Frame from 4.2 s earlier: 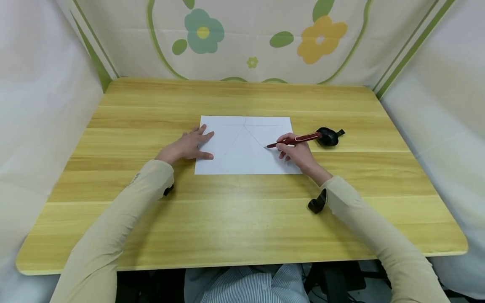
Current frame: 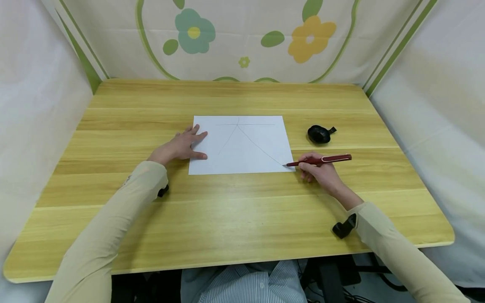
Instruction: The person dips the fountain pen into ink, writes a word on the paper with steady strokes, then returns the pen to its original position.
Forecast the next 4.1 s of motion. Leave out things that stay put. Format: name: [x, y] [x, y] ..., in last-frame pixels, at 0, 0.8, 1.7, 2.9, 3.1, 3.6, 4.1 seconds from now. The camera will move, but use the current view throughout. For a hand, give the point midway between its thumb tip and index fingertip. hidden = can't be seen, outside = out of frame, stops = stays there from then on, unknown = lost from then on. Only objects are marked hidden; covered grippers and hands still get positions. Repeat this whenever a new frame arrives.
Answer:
dark red fountain pen: [318, 161] [319, 141] [363, 146] [347, 144] [343, 146] [339, 144] [339, 146]
right hand: [300, 164] [300, 142] [343, 142] [350, 133] [345, 134] [338, 134] [338, 134]

